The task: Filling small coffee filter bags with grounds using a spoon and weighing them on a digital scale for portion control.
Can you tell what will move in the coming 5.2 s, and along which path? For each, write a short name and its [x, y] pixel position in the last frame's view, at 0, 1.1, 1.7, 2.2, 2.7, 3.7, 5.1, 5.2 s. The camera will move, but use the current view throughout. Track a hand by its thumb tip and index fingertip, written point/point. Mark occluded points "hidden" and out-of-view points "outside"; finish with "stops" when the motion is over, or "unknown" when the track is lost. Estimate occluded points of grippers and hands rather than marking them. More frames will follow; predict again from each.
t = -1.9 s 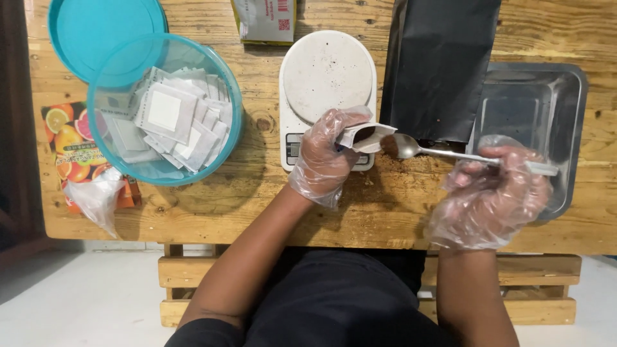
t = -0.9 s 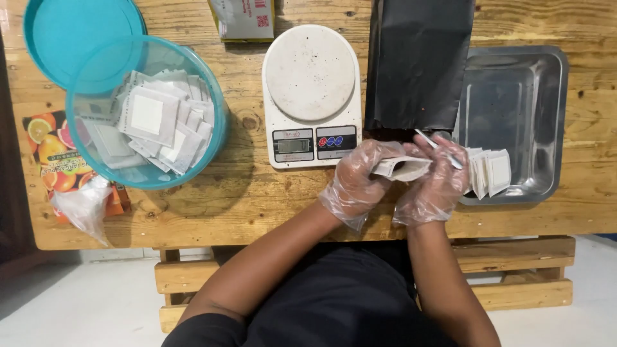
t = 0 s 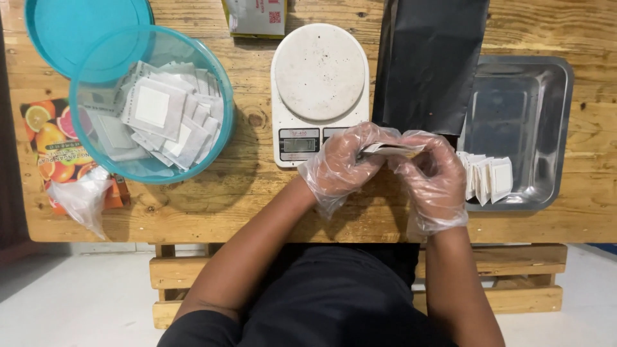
white coffee filter bag: [391, 151] [343, 164] [319, 106] [321, 69] [316, 73] [309, 80] [325, 90] [333, 102]
left hand: [386, 140]/[395, 135] [328, 157]/[329, 161] [300, 101]/[298, 98] [302, 58]/[304, 55] [295, 67]/[287, 57] [284, 105]/[277, 92] [305, 104]/[303, 98] [312, 115]/[310, 112]
right hand: [392, 154]/[404, 143] [356, 160]/[364, 155] [339, 101]/[342, 97] [340, 66]/[340, 69] [349, 61]/[349, 54] [347, 96]/[349, 92] [323, 112]/[343, 80] [324, 122]/[349, 88]

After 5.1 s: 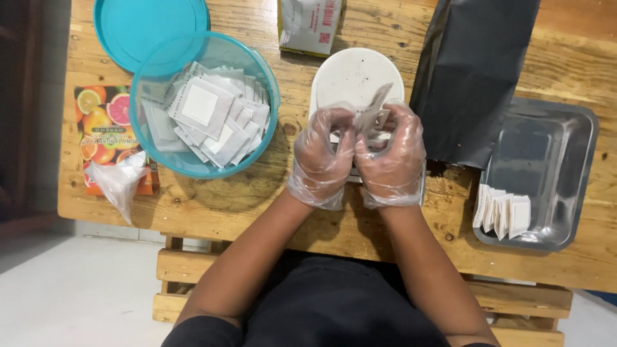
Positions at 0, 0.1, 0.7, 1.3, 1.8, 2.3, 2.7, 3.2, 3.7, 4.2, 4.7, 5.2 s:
white coffee filter bag: [372, 111] [379, 123] [399, 162] [413, 185] [421, 182] [424, 181] [422, 176] [426, 173] [425, 175] [422, 178] [420, 174] [420, 171]
long metal spoon: hidden hidden hidden hidden [439, 167] [451, 173] [461, 178] [460, 191] [518, 228] [445, 206] [467, 209] [488, 204]
left hand: [352, 121]/[353, 116] [358, 132]/[359, 129] [378, 169]/[383, 141] [404, 188]/[412, 162] [409, 185]/[413, 161] [416, 184]/[419, 160] [415, 178]/[418, 154] [417, 177]/[421, 153] [406, 172]/[417, 157] [412, 174]/[419, 156] [414, 173]/[417, 155] [399, 169]/[412, 150]
right hand: [364, 131]/[390, 104] [363, 140]/[395, 112] [396, 165]/[416, 156] [404, 183]/[424, 170] [424, 192]/[430, 189] [424, 189]/[433, 190] [452, 180]/[457, 178] [457, 200]/[458, 185] [513, 283]/[517, 255] [434, 231]/[440, 220] [482, 230]/[470, 224] [508, 219]/[504, 221]

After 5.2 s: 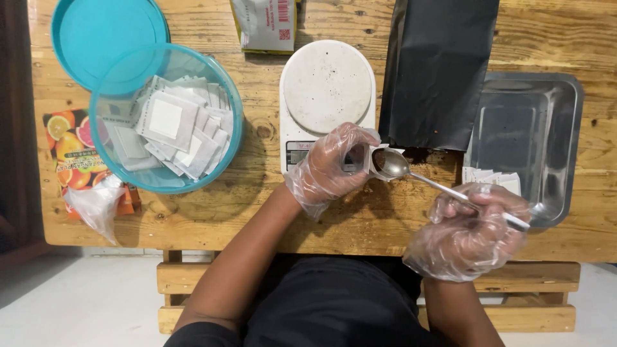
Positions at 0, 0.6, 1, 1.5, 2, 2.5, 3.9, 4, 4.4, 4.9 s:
white coffee filter bag: [388, 163] [380, 162] [387, 161] [387, 156] [391, 166] [374, 167] [325, 97] stops
long metal spoon: [449, 192] [464, 190] [430, 158] hidden hidden hidden hidden hidden hidden hidden
left hand: [368, 162]/[377, 142] [360, 162]/[370, 143] [373, 162]/[378, 142] [367, 161]/[382, 134] [369, 170]/[401, 151] [363, 179]/[379, 162] [293, 86]/[288, 76] [293, 91]/[288, 81] [292, 125]/[286, 117] [293, 124]/[286, 117]
right hand: [481, 203]/[476, 205] [499, 195]/[488, 195] [432, 165]/[438, 160] [397, 186]/[402, 170] [386, 173]/[405, 149] [369, 166]/[388, 160] [365, 96]/[366, 84] [368, 104]/[369, 91] [369, 125]/[369, 113] [361, 125]/[361, 115]

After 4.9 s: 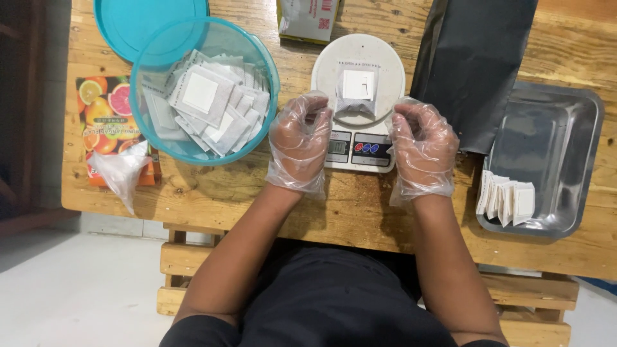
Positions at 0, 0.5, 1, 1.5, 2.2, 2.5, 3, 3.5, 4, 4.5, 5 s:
white coffee filter bag: [358, 90] [357, 85] [363, 84] [367, 84] [482, 99] [554, 132] [596, 161] [588, 195] [553, 198] [551, 204] [533, 189]
left hand: [329, 108]/[323, 100] [343, 86]/[334, 70] [345, 84]/[334, 62] [347, 68]/[347, 68] [479, 84]/[487, 80] [558, 117]/[572, 115] [608, 148]/outside [594, 196]/[608, 191] [569, 228]/[581, 213] [544, 232]/[553, 218] [521, 220]/[524, 192]
right hand: [394, 117]/[396, 106] [377, 94]/[385, 82] [357, 104]/[386, 70] [372, 88]/[390, 79] [482, 103]/[502, 99] [550, 136]/[569, 135] [591, 160]/[606, 167] [593, 192]/[606, 193] [555, 193]/[550, 189] [539, 209]/[544, 193] [533, 198]/[536, 174]

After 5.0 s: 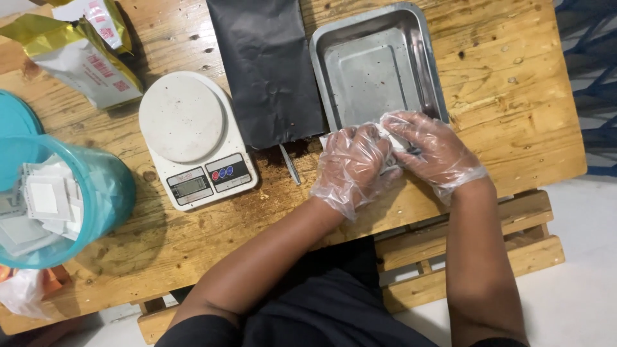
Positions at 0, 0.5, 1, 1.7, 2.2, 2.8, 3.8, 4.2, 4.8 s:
white coffee filter bag: [391, 141] [387, 121] stops
left hand: [394, 175]/[383, 147] [400, 153]/[382, 126] [401, 151]/[388, 121] [352, 153]/[344, 117] [234, 148]/[221, 113] [192, 137]/[181, 111] [57, 170]/[43, 154] [11, 206]/outside [3, 203]/outside
right hand: [392, 150]/[383, 127] [387, 127]/[380, 108] [389, 130]/[381, 109] [347, 131]/[343, 110] [234, 144]/[224, 118] [185, 144]/[173, 116] [7, 185]/outside outside [49, 192]/[46, 182]

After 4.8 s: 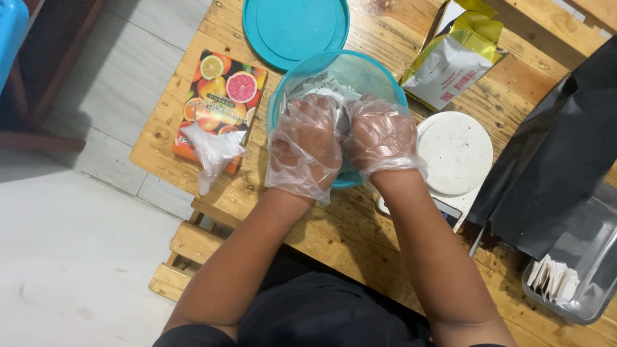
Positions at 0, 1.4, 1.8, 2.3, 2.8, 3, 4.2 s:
white coffee filter bag: hidden [337, 106] [342, 98] [333, 96] [340, 103] [341, 102] [349, 112]
left hand: [349, 117]/[340, 86] [337, 116]/[321, 79] [327, 105]/[316, 83] [328, 108]/[325, 81] [338, 115]/[345, 90] [340, 122]/[347, 98] [339, 115]/[353, 85]
right hand: [341, 121]/[342, 109] [347, 112]/[355, 105] [375, 103]/[375, 92] [337, 123]/[347, 83] [336, 123]/[346, 87] [335, 124]/[346, 87] [341, 125]/[352, 92]

